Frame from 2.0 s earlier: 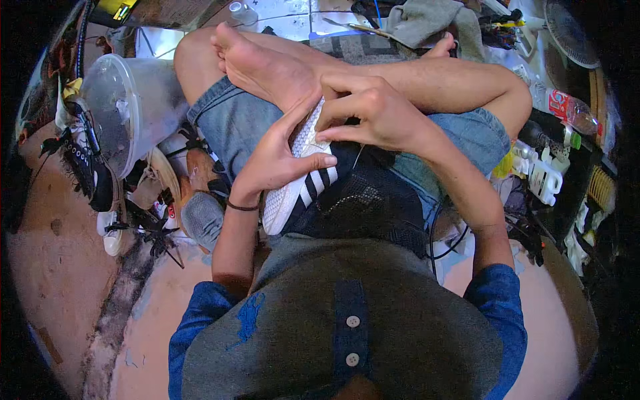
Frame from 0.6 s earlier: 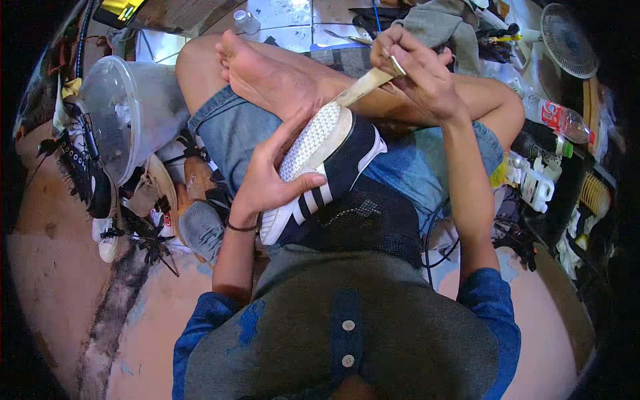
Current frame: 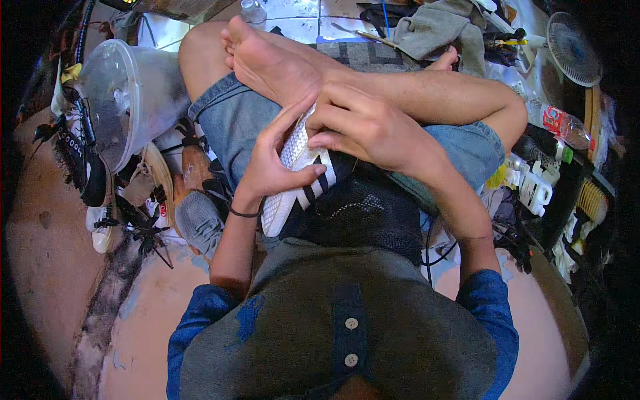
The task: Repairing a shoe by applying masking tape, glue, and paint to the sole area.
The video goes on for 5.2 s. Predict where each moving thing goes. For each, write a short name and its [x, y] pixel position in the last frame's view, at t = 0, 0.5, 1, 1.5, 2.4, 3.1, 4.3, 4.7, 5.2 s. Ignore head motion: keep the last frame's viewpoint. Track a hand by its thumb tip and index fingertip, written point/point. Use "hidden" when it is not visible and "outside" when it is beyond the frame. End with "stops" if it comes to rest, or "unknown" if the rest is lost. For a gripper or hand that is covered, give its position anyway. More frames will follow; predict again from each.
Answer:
black sneaker with white stripes and loose sole strip: [301, 170] [300, 174] [309, 161] [329, 171] [329, 162] [316, 159] [306, 159] [305, 159] [292, 178]
left hand: [324, 168]/[315, 100] [324, 159]/[312, 97] [323, 161]/[304, 94] [330, 180]/[323, 118] [322, 162]/[323, 120] [315, 154]/[313, 115] [304, 130]/[305, 97] [303, 126]/[305, 96] [299, 138]/[312, 122]
right hand: [318, 150]/[320, 127] [319, 142]/[324, 126] [356, 108]/[370, 91] [400, 33]/[404, 25] [393, 46]/[394, 39] [376, 103]/[381, 84] [336, 125]/[319, 113] [334, 127]/[316, 113] [333, 140]/[309, 126]

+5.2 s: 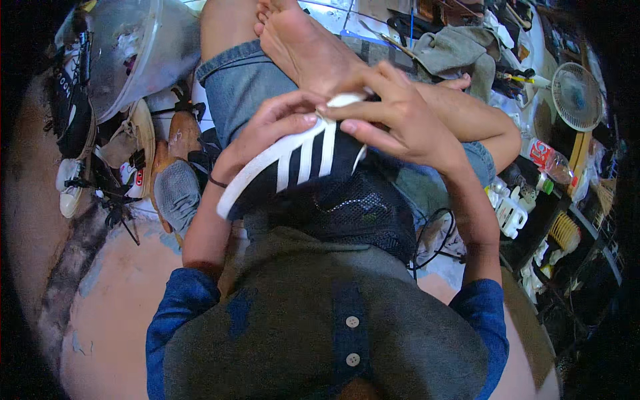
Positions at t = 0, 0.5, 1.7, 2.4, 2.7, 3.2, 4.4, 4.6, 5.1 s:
black sneaker with white stripes and loose sole strip: [300, 160] [306, 177] [308, 195] [323, 195] [331, 193] [337, 167] [320, 152] [319, 142] [318, 132]
left hand: [315, 120]/[329, 107] [323, 144]/[340, 134] [324, 180]/[336, 141] [318, 214]/[341, 132] [320, 218]/[345, 132] [305, 193]/[351, 113] [289, 174]/[282, 121] [287, 170]/[273, 116] [285, 159]/[268, 105]
right hand: [354, 129]/[333, 109] [345, 145]/[346, 129] [343, 167]/[345, 145] [355, 233]/[369, 167] [366, 228]/[378, 176] [419, 147]/[400, 129] [391, 147]/[379, 126] [388, 148]/[383, 124] [390, 135]/[387, 112]

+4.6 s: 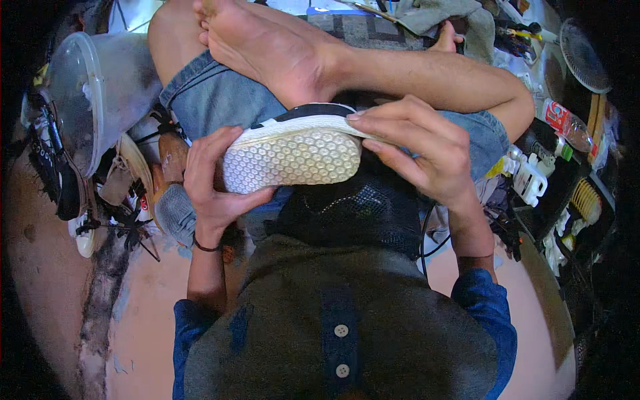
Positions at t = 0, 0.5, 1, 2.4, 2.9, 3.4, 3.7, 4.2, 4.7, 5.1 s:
black sneaker with white stripes and loose sole strip: [292, 152] [287, 143] [289, 143] [288, 122] [288, 123] [282, 124] [283, 126] [286, 135] [270, 145] [266, 160]
left hand: [271, 180]/[240, 133] [266, 170]/[233, 121] [270, 169]/[237, 125] [285, 127]/[269, 104] [280, 106]/[278, 103] [285, 113]/[275, 99] [296, 108]/[284, 80] [314, 127]/[290, 71] [282, 153]/[253, 82] [280, 164]/[244, 64]
right hand: [371, 145]/[357, 121] [369, 132]/[357, 108] [379, 124]/[369, 105] [332, 89]/[324, 47] [301, 66]/[305, 25] [300, 77]/[298, 51] [304, 81]/[300, 51] [305, 94]/[303, 64] [265, 121]/[268, 41] [255, 142]/[264, 69]

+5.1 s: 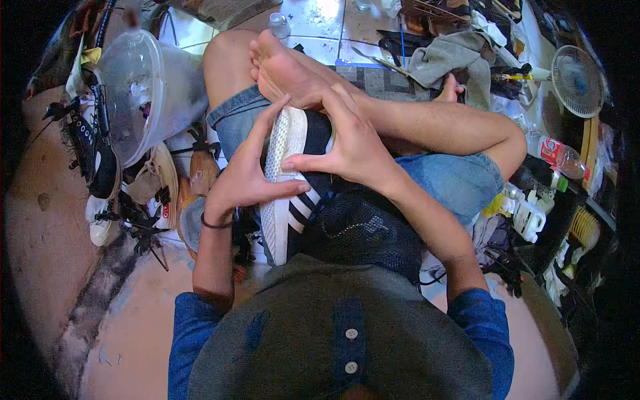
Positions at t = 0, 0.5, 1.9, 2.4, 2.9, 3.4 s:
left hand: [306, 187]/[285, 101] [307, 186]/[291, 107] [310, 191]/[295, 109] [309, 167]/[297, 100] stops
right hand: [290, 165]/[303, 108] [293, 163]/[304, 109] [318, 96]/[313, 84] [303, 57]/[303, 53] [300, 70]/[301, 77] [298, 70]/[303, 74]

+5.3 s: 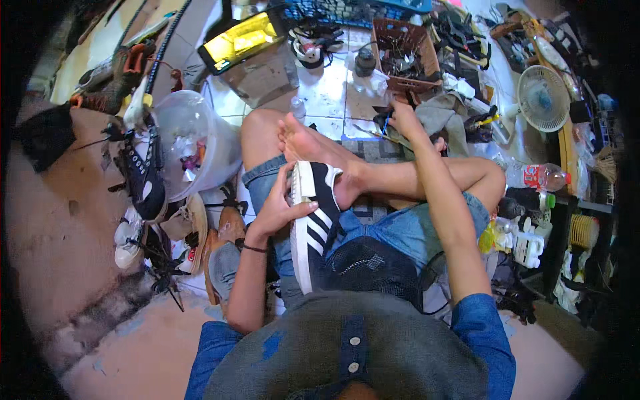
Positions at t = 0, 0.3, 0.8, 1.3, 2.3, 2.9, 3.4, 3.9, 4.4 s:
black sneaker with white stripes and loose sole strip: [315, 220] [311, 224] [300, 225] [291, 224] [299, 216] [287, 214] [284, 262] [293, 266] [288, 258]
blue paintbrush: [386, 120] [416, 124] [325, 108] [332, 117] hidden hidden [465, 175] [416, 168] [400, 172]
dark bottle wrapped in white tissue: [364, 67] [364, 67] [364, 67] [364, 67] [375, 80] [442, 59] [465, 153] [409, 179] [387, 178]
left hand: [314, 205]/[298, 163] [312, 208]/[296, 165] [292, 215]/[275, 165] [288, 214]/[274, 165] [292, 205]/[278, 157] [279, 197]/[267, 160] [284, 265]/[243, 189] [297, 270]/[253, 188] [288, 262]/[248, 181]
right hand: [388, 113]/[390, 102] [402, 116]/[404, 115] [307, 117]/[310, 84] [317, 113]/[323, 84] [359, 89]/[374, 75] [416, 79]/[434, 61] [433, 166]/[449, 142] [388, 193]/[400, 172] [377, 190]/[387, 166]

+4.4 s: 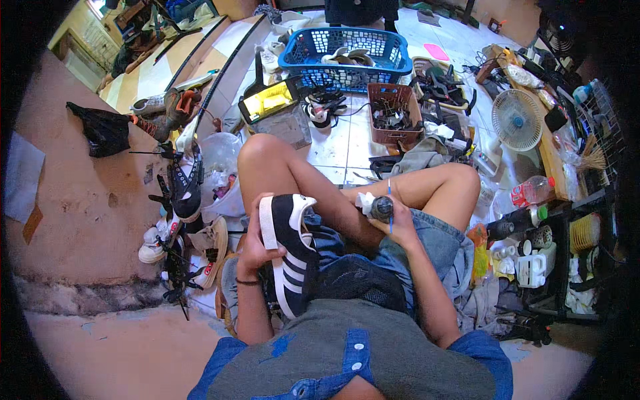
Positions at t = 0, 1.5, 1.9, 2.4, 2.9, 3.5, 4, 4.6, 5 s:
black sneaker with white stripes and loose sole strip: [290, 252] [321, 231] [322, 230] [321, 235] [321, 234] [322, 238] [317, 238] stops
blue paintbrush: [390, 205] [342, 191] [353, 186] [356, 186] [359, 182] [362, 190] [352, 198] [353, 199] [346, 204]
dark bottle wrapped in white tissue: [378, 208] [378, 186] stops
left hand: [289, 251]/[269, 193] [328, 235]/[324, 191] [329, 233]/[325, 196] [328, 233]/[325, 197] [328, 230]/[323, 190] [329, 233]/[328, 202] [324, 232]/[323, 204] [326, 230]/[329, 202] [328, 229]/[328, 205]
right hand: [371, 220]/[380, 200] [336, 213]/[326, 189] [336, 188]/[338, 182] [338, 183]/[341, 183] [341, 179]/[342, 178] [342, 182]/[343, 184] [339, 205]/[337, 195] [342, 214]/[343, 200] [338, 222]/[338, 206]

